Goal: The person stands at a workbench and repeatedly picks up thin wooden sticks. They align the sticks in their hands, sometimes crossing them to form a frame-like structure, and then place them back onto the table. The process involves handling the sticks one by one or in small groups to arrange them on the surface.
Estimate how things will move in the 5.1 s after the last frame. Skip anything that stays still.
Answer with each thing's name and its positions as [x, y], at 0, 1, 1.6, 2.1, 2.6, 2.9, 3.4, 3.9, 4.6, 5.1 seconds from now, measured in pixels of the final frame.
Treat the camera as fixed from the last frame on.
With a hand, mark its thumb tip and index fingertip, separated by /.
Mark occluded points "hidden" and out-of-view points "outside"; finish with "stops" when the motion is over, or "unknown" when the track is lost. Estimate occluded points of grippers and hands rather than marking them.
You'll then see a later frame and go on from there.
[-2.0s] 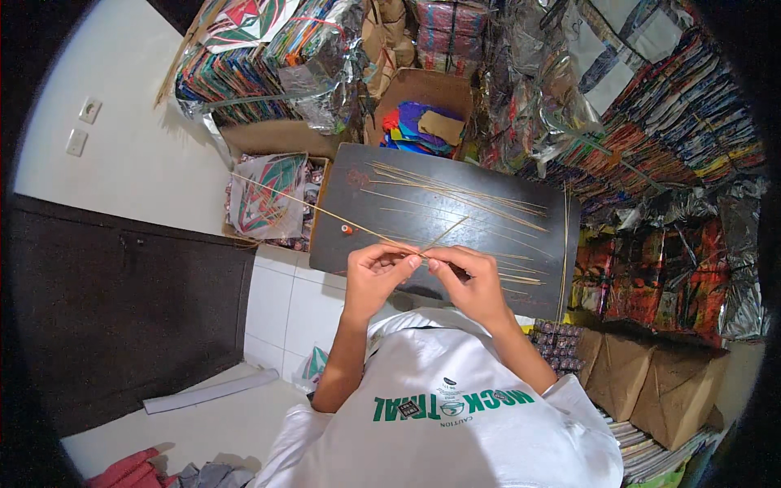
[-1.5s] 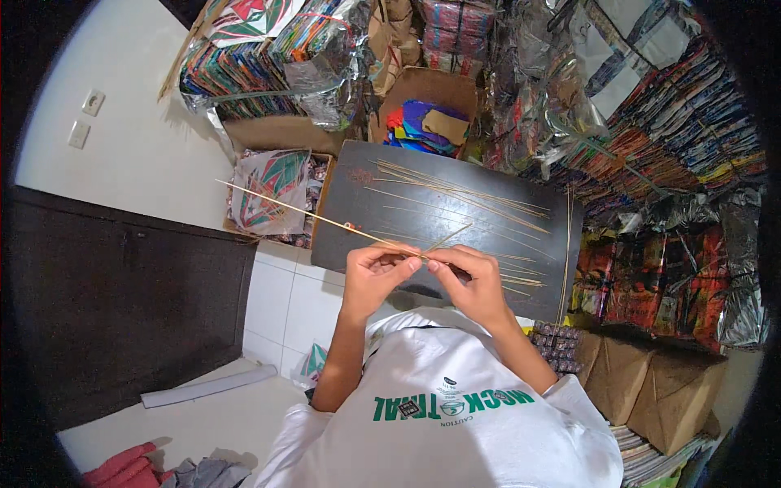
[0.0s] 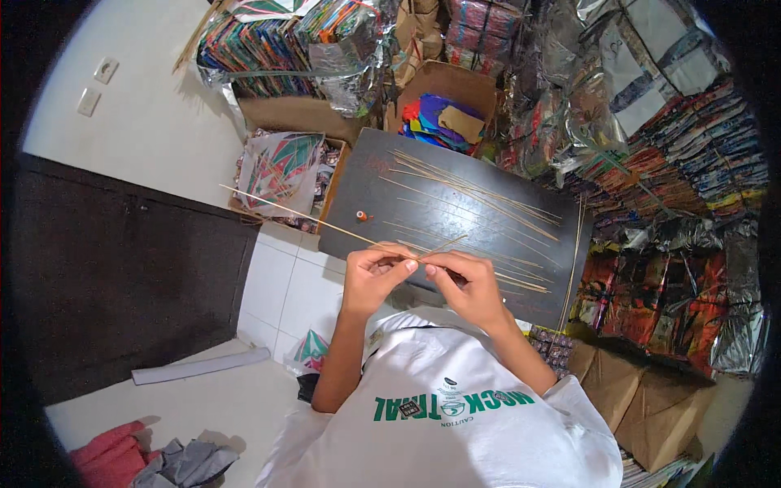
crossed bamboo stick frame: [416, 257] [279, 264] [266, 260] [272, 238] [317, 187] [358, 160] [301, 183] [207, 249] [218, 204] [260, 160]
thin red thread: [377, 166] [362, 155] [362, 146] [345, 106] [363, 120] [358, 146] [324, 164] [330, 177] [436, 225] hidden
left hand: [412, 265]/[413, 256] [281, 266]/[282, 270] [268, 264]/[269, 269] [274, 243]/[276, 243] [313, 192]/[318, 186] [356, 166]/[363, 159] [288, 188]/[294, 182] [205, 252]/[207, 246] [211, 206]/[216, 203] [248, 160]/[255, 161]
right hand: [433, 271]/[424, 259] [366, 158]/[369, 157] [366, 155]/[369, 151] [356, 87]/[356, 92] [386, 110]/[391, 114] [376, 148]/[379, 146] [347, 152]/[353, 149] [484, 120]/[486, 122] [624, 255]/[624, 258] [633, 349]/[632, 352]

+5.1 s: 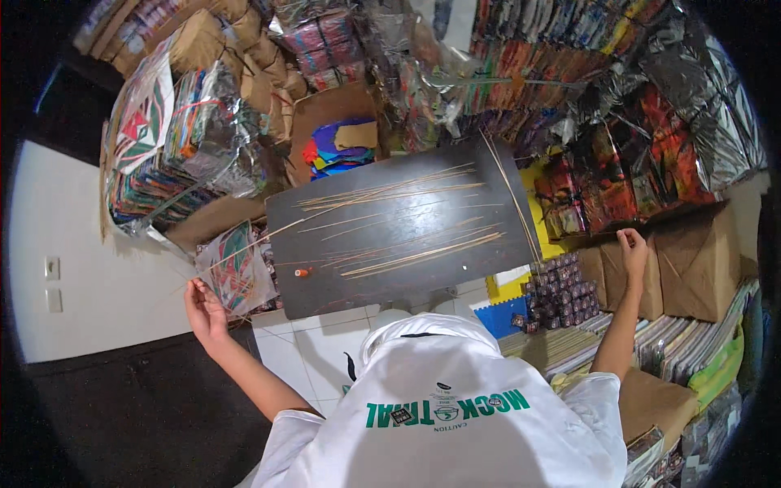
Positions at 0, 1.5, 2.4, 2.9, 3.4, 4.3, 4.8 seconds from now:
crossed bamboo stick frame: [195, 279] [217, 278] [205, 248] [245, 236] [255, 233] [269, 254] [381, 281]
left hand: [187, 285]/[192, 282] [211, 283]/[216, 277] [197, 259]/[204, 247] [236, 248]/[243, 236] [252, 240]/[255, 225] [264, 265]/[270, 249] [368, 286]/[379, 274]
right hand: [620, 230]/[622, 233] [598, 262]/[591, 266] [572, 204]/[510, 206] [595, 220]/[535, 220] [646, 288]/[636, 274] [550, 308]/[557, 297] [430, 286]/[420, 259]

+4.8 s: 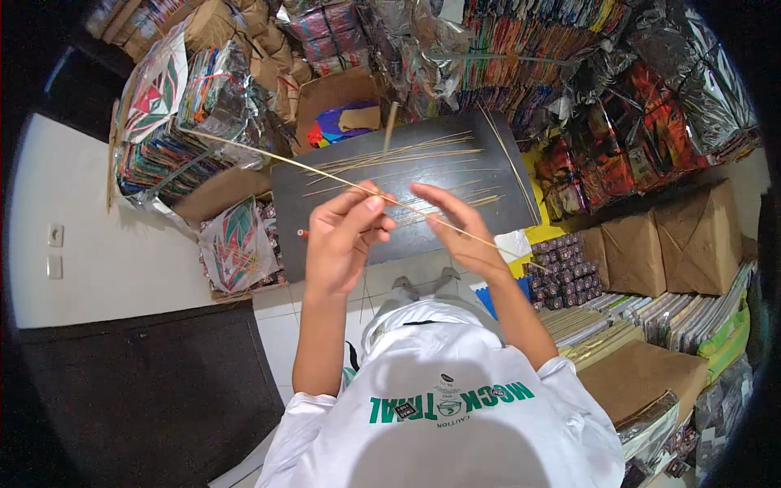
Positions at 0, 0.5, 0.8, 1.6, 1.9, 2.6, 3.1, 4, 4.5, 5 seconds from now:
crossed bamboo stick frame: [381, 198] [368, 211] [351, 212] [255, 217] [277, 218] [377, 220] [330, 213] [376, 202] [420, 214] [426, 208]
thin red thread: hidden [399, 218] [404, 215] hidden hidden hidden hidden [416, 216] [433, 207] [431, 201]
left hand: [369, 200]/[379, 192] [362, 215]/[369, 208] [345, 216]/[350, 207] [250, 222]/[255, 218] [272, 222]/[278, 217] [369, 223]/[376, 215] [326, 217]/[331, 211] [373, 207]/[376, 201] [416, 219]/[422, 210] [420, 218]/[427, 209]
right hand: [429, 218]/[419, 192] [426, 220]/[418, 221] [466, 216]/[458, 216] [519, 254]/[514, 256] [505, 261]/[501, 253] [426, 228]/[400, 235] [428, 270]/[418, 275] [468, 228]/[467, 228] [453, 201]/[449, 201] [448, 200]/[444, 197]

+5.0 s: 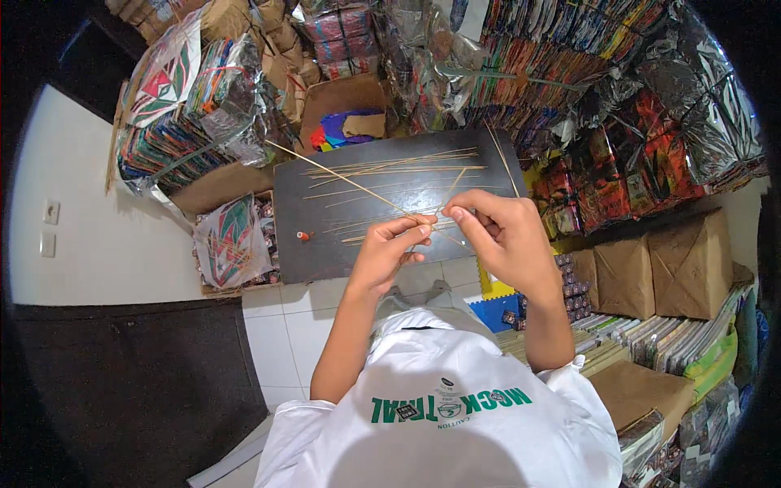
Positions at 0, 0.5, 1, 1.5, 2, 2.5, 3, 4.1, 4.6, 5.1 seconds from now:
crossed bamboo stick frame: [432, 221] [431, 227] [420, 233] [378, 229] [298, 210] [408, 220] [418, 232] [390, 226] [403, 226] [414, 242]
thin red thread: [439, 215] [439, 212] [446, 213] [442, 218] [434, 227] [426, 236] [417, 246] hidden [406, 242] [418, 236]
left hand: [426, 230]/[433, 222] [430, 234]/[435, 228] [418, 240]/[422, 238] [373, 234]/[377, 230] [297, 217]/[302, 208] [404, 223]/[407, 219] [418, 240]/[419, 237] [386, 231]/[389, 225] [401, 232]/[403, 229] [414, 254]/[415, 245]
right hand: [459, 216]/[455, 213] [456, 209]/[454, 205] [483, 197]/[485, 191] [513, 209]/[514, 205] [537, 282]/[537, 282] [436, 255]/[421, 238] [437, 265]/[422, 269] [470, 261]/[468, 236] [426, 263]/[413, 263] [451, 232]/[430, 231]

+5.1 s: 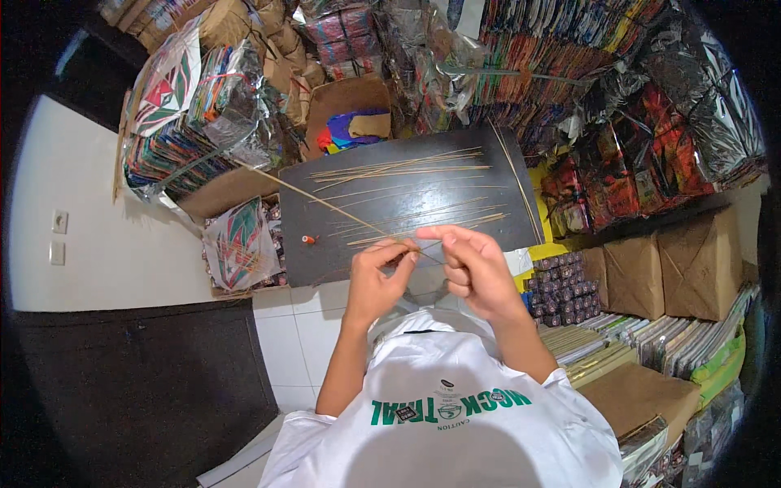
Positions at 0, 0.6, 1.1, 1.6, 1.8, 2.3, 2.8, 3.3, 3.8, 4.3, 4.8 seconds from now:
crossed bamboo stick frame: [414, 248] [349, 231] [417, 232] [417, 245] [412, 249] [372, 245] [397, 231] [410, 230] [411, 237] [417, 249] [322, 218]
thin red thread: [416, 243] [439, 247] [430, 247] [420, 247] [429, 247] [450, 248] [434, 248] [415, 248] [418, 253] hidden hidden
left hand: [414, 260]/[415, 250] [351, 238]/[355, 231] [412, 238]/[415, 230] [418, 256]/[421, 247] [411, 258]/[413, 251] [370, 248]/[375, 242] [391, 235]/[395, 227] [406, 235]/[411, 230] [407, 243]/[410, 240] [414, 255]/[416, 253] [324, 222]/[327, 213]
right hand: [449, 238]/[428, 238] [542, 263]/[541, 265] [439, 263]/[428, 242] [439, 252]/[422, 253] [477, 230]/[452, 223] [533, 251]/[529, 253] [468, 268]/[471, 239] [431, 278]/[419, 275] [438, 280]/[427, 283] [482, 232]/[461, 231] [533, 268]/[530, 268]

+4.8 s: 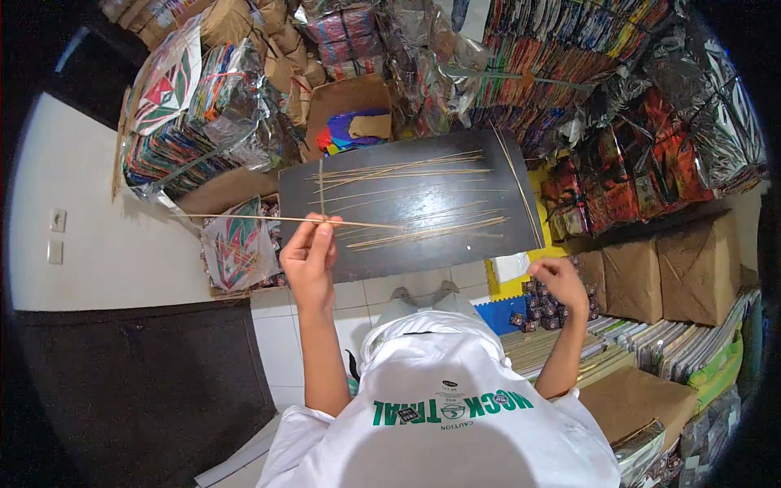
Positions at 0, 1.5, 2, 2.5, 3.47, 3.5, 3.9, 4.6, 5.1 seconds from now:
crossed bamboo stick frame: [325, 221] [405, 259] [324, 222] [403, 224] [337, 239] [330, 235] [391, 233] [424, 252] [350, 245]
left hand: [327, 225]/[330, 216] [401, 262]/[406, 257] [326, 229]/[327, 219] [403, 230]/[407, 223] [343, 247]/[346, 239] [334, 242]/[337, 233] [388, 239]/[393, 231] [424, 259]/[429, 252] [352, 252]/[356, 244]
right hand: [533, 273]/[530, 273] [523, 228]/[502, 220] [515, 295]/[512, 292] [431, 269]/[418, 254] [528, 256]/[521, 261] [530, 261]/[524, 265] [469, 274]/[466, 249] [447, 269]/[429, 270] [525, 258]/[518, 265]

